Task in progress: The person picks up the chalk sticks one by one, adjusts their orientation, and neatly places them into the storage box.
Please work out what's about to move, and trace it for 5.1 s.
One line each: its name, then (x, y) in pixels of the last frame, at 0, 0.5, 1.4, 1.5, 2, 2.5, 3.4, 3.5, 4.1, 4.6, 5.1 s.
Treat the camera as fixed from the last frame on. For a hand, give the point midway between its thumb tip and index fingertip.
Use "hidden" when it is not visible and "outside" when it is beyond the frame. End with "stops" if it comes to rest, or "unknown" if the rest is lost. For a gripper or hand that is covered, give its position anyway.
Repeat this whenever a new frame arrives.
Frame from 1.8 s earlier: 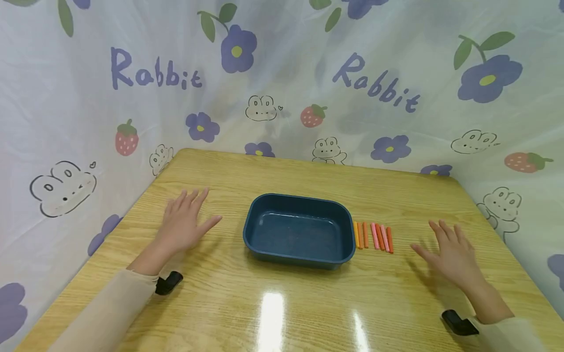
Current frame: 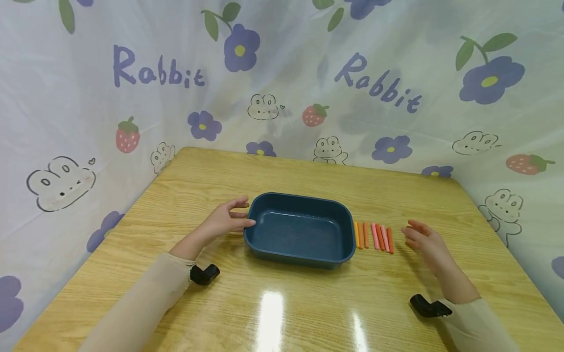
orange-red chalk stick: (390, 241) (390, 241) (391, 240) (391, 240) (394, 229) (390, 218) (368, 202) (365, 200) (350, 193) (336, 191) (315, 194)
right hand: (399, 224) (386, 234) (382, 240) (381, 239) (388, 228) (384, 218) (361, 199) (357, 196) (344, 190) (327, 189) (306, 192)

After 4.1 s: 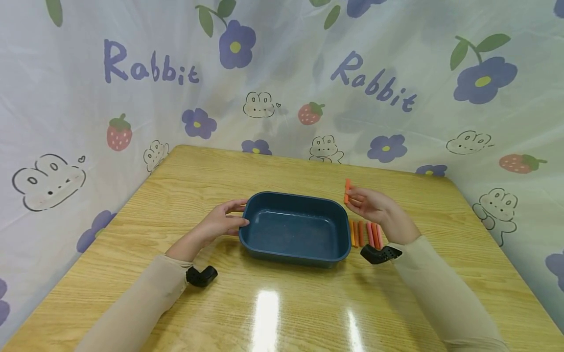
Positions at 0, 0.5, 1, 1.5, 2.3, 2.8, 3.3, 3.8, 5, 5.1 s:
orange-red chalk stick: (347, 192) (332, 190) (312, 193) (292, 200) (271, 206) (264, 210) (258, 216) (255, 218) (265, 224) (265, 224)
right hand: (340, 189) (324, 188) (303, 191) (282, 199) (260, 207) (253, 211) (246, 218) (248, 219) (261, 204) (265, 202)

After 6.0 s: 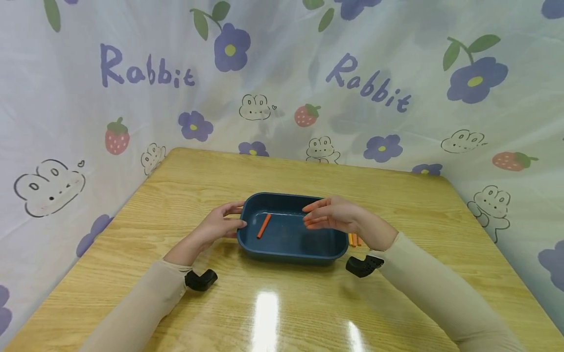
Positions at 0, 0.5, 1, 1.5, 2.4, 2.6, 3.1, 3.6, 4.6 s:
pink chalk stick: (375, 231) (375, 231) (375, 231) (375, 231) (375, 231) (377, 234) (376, 234) (377, 234) (375, 216)
right hand: (298, 213) (317, 217) (343, 223) (363, 226) (370, 233) (369, 233) (368, 235) (371, 232) (367, 216)

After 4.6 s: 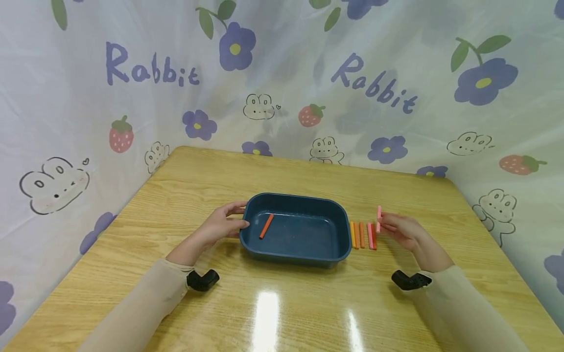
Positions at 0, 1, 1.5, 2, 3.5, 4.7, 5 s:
pink chalk stick: (379, 219) (364, 202) (356, 197) (346, 191) (293, 201) (274, 221) (273, 224)
right hand: (370, 217) (358, 200) (348, 196) (338, 190) (284, 199) (264, 221) (262, 224)

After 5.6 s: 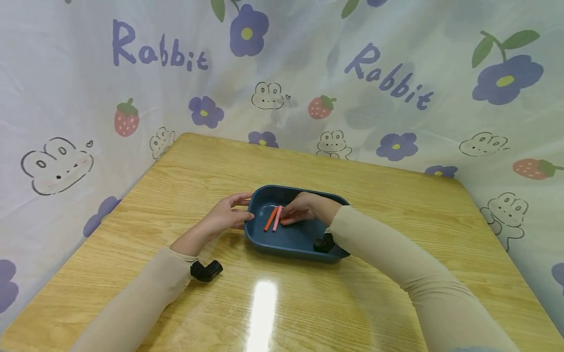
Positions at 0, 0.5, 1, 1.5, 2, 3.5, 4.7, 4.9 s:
right hand: (270, 215) (275, 206) (283, 200) (301, 202) (330, 202) (375, 229) (373, 231) (376, 226)

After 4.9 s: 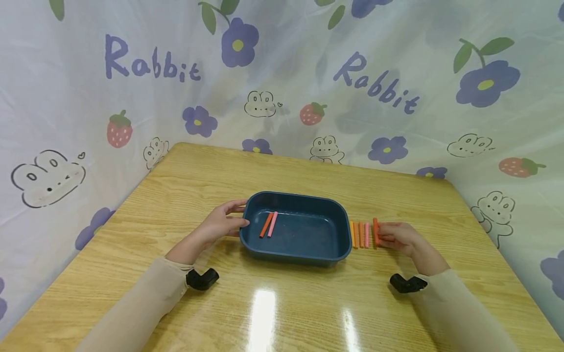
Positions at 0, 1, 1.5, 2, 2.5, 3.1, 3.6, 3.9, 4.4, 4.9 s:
orange-red chalk stick: (376, 232) (371, 210) (360, 197) (343, 191) (323, 190) (297, 199) (284, 207) (280, 211) (277, 222) (276, 224)
right hand: (369, 228) (365, 208) (353, 195) (333, 188) (317, 187) (289, 197) (275, 208) (270, 213) (269, 222) (269, 223)

